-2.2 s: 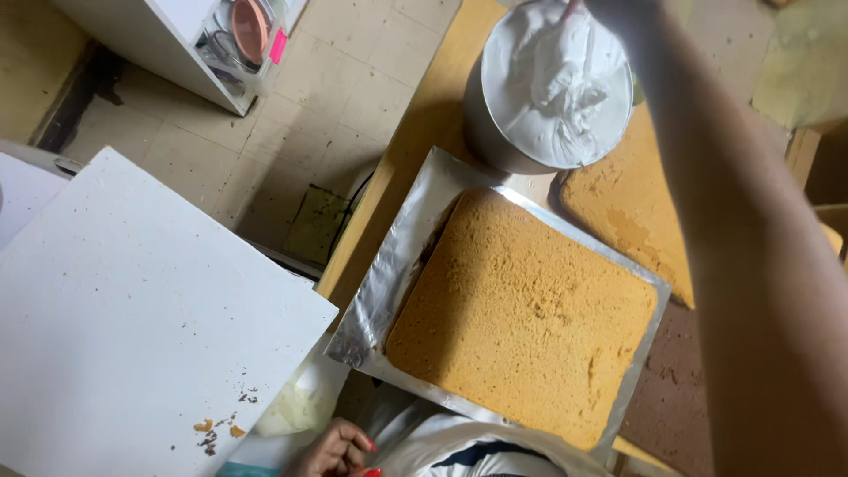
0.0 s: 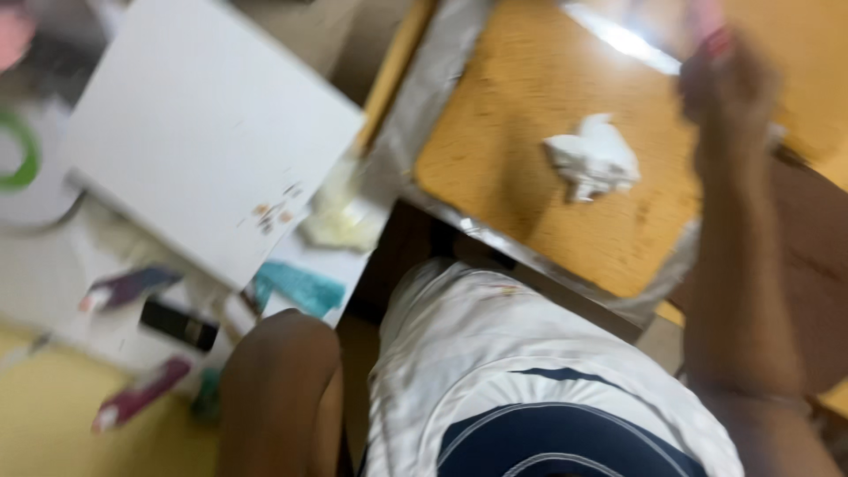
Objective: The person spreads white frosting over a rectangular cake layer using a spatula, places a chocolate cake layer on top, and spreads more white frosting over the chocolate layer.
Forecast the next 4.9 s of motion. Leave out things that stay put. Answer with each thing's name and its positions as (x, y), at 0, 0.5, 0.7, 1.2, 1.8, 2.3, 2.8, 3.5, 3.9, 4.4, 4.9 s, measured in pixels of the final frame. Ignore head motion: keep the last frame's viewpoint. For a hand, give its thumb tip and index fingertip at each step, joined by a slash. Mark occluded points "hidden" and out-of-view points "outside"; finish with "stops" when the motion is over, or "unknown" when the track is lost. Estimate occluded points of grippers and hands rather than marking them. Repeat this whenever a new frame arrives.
pink-handled scraper spatula: (706, 19) outside outside outside stops
black-handled metal icing spatula: hidden (243, 359) (243, 359) (247, 352) (401, 335) (696, 319) (644, 242) (656, 189) (691, 200) (625, 217) (550, 207)

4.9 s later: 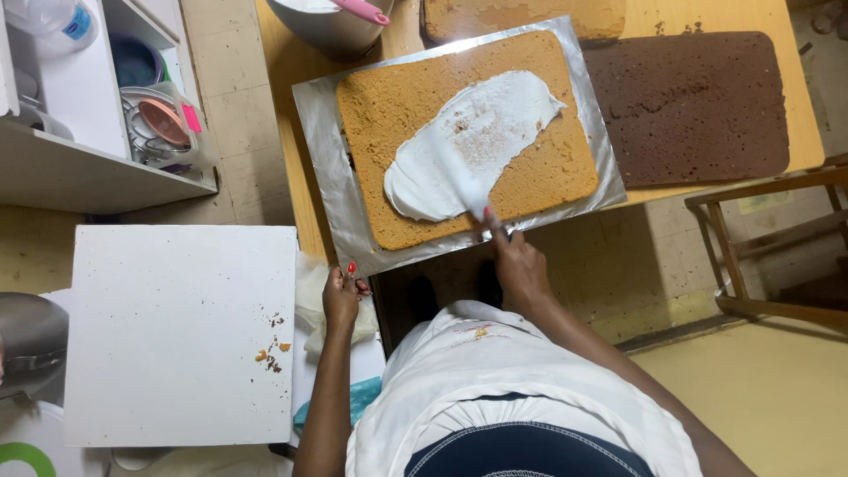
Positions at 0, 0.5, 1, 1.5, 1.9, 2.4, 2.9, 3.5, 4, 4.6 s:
pink-handled scraper spatula: (350, 5) (350, 5) (350, 5) (350, 5) (350, 5) (350, 5) (350, 5) (350, 5) outside outside
black-handled metal icing spatula: (470, 192) (545, 191) (576, 171) (566, 147) (446, 207) (501, 202) (538, 179) (511, 139) (306, 150) (284, 146)
left hand: (350, 271)/(355, 273) (350, 269)/(356, 272) (349, 268)/(354, 272) (350, 269)/(354, 272) (351, 269)/(354, 267) (351, 271)/(353, 271) (349, 267)/(354, 271) (429, 258)/(430, 237) (382, 221)/(384, 225) (371, 213)/(369, 217)
right hand: (498, 249)/(482, 221) (555, 254)/(548, 234) (576, 229)/(578, 206) (556, 203)/(561, 185) (481, 249)/(470, 225) (533, 270)/(519, 239) (551, 231)/(550, 219) (509, 202)/(518, 174) (333, 4)/outside outside

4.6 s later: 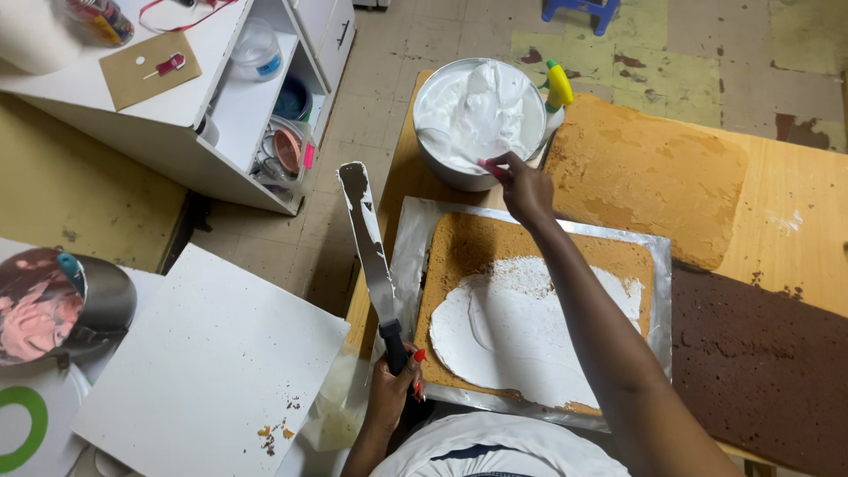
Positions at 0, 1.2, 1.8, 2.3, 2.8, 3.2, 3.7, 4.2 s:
black-handled metal icing spatula: (375, 265) (421, 269) (551, 337) (517, 338) (538, 321) (543, 350) (525, 302) (508, 333)
left hand: (421, 356)/(417, 356) (451, 391)/(445, 396) (420, 368)/(425, 359) (412, 373)/(411, 361) (417, 373)/(404, 345) (418, 379)/(404, 346) (421, 382)/(407, 347) (421, 386)/(408, 350)
right hand: (491, 166)/(494, 165) (438, 350)/(445, 324) (571, 396)/(569, 371) (536, 404)/(533, 371) (551, 393)/(555, 357) (574, 408)/(574, 404) (528, 342)/(536, 339) (529, 416)/(527, 363)

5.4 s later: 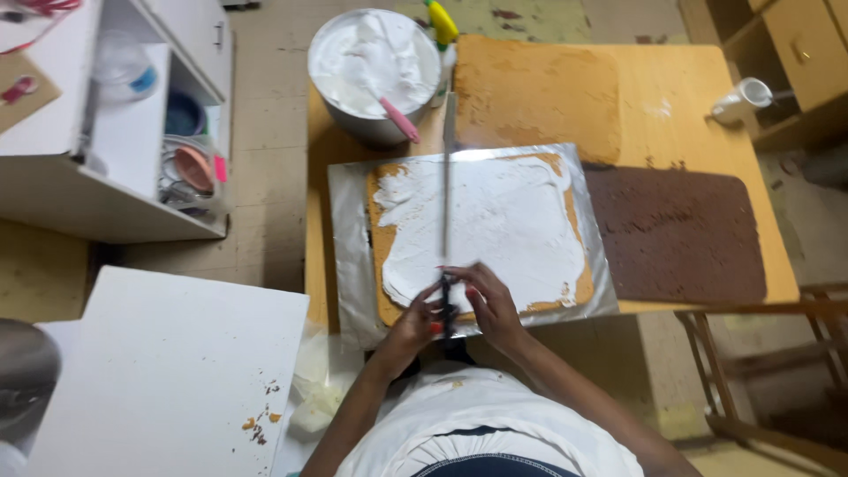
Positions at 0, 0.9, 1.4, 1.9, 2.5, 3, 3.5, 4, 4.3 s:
pink-handled scraper spatula: (390, 110) (408, 107) (525, 213) (395, 100) (395, 100) (395, 100) (395, 100) (395, 100) hidden
black-handled metal icing spatula: (447, 225) (296, 280) (318, 255) (347, 251) (542, 234) (560, 231) (559, 204) (565, 215) (466, 297)
left hand: (433, 323)/(439, 293) (372, 349)/(371, 354) (378, 335)/(377, 342) (398, 328)/(394, 335) (393, 328)/(381, 299) (397, 359)/(361, 303) (390, 356)/(365, 304) (396, 354)/(369, 302) (387, 345)/(367, 305)
right hand: (472, 278)/(459, 262) (435, 110)/(420, 107) (564, 216)/(553, 207) (423, 155)/(429, 132) (536, 279)/(544, 256) (571, 279)/(568, 256) (584, 237)/(579, 225) (588, 256)/(581, 242) (503, 338)/(495, 323)

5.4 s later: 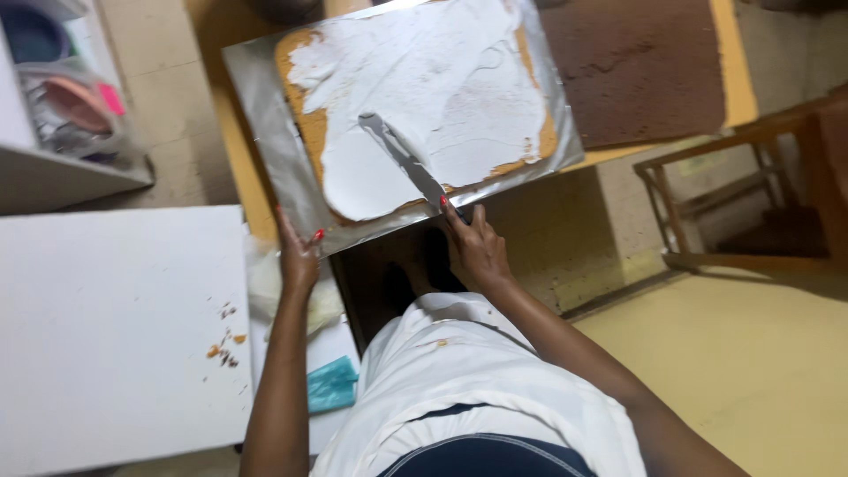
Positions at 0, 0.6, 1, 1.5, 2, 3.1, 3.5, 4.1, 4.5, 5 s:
black-handled metal icing spatula: (417, 172) (507, 156) (494, 173) (426, 127) (408, 167) (531, 76) (377, 87) (321, 102) (491, 59) (381, 139)
right hand: (453, 232)/(446, 207) (524, 211)/(523, 196) (513, 225)/(509, 206) (436, 182)/(435, 172) (466, 189)/(446, 172) (519, 139)/(524, 118) (401, 132)/(400, 115) (362, 154)/(348, 126) (498, 114)/(497, 86) (406, 198)/(399, 184)

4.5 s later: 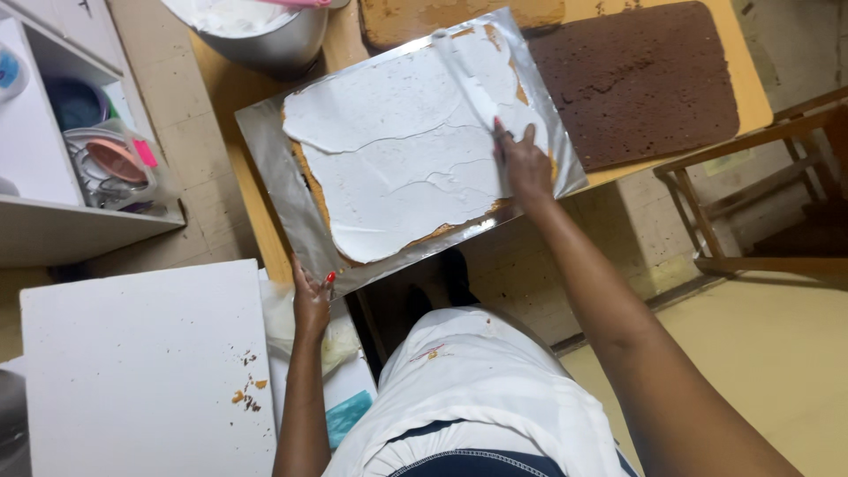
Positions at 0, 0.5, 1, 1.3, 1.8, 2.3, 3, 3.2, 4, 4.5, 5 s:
black-handled metal icing spatula: (481, 101) (375, 193) (542, 151) (394, 236) (551, 198) (397, 167) outside (288, 42) (288, 42) (288, 42) hidden
white square board: (148, 380) (148, 380) (148, 380) (148, 380) (148, 380) (148, 380) (148, 380) (148, 380) (148, 380) (198, 373) (671, 86)
left hand: (330, 278)/(291, 254) (332, 277)/(294, 253) (332, 277)/(295, 254) (332, 275)/(296, 254) (330, 277)/(295, 254) (336, 285)/(301, 262) (339, 329)/(319, 308) (416, 286)/(416, 265) (279, 358)/(279, 345) (287, 395)/(277, 386) (621, 234)/(615, 213)
right hand: (496, 147)/(492, 121) (409, 238)/(402, 225) (546, 206)/(548, 195) (439, 280)/(431, 261) (555, 250)/(557, 237) (433, 226)/(429, 196) (261, 45)/(259, 1) (483, 111)/(476, 108) (690, 99)/(679, 82) (560, 209)/(547, 209) (710, 203)/(699, 191)

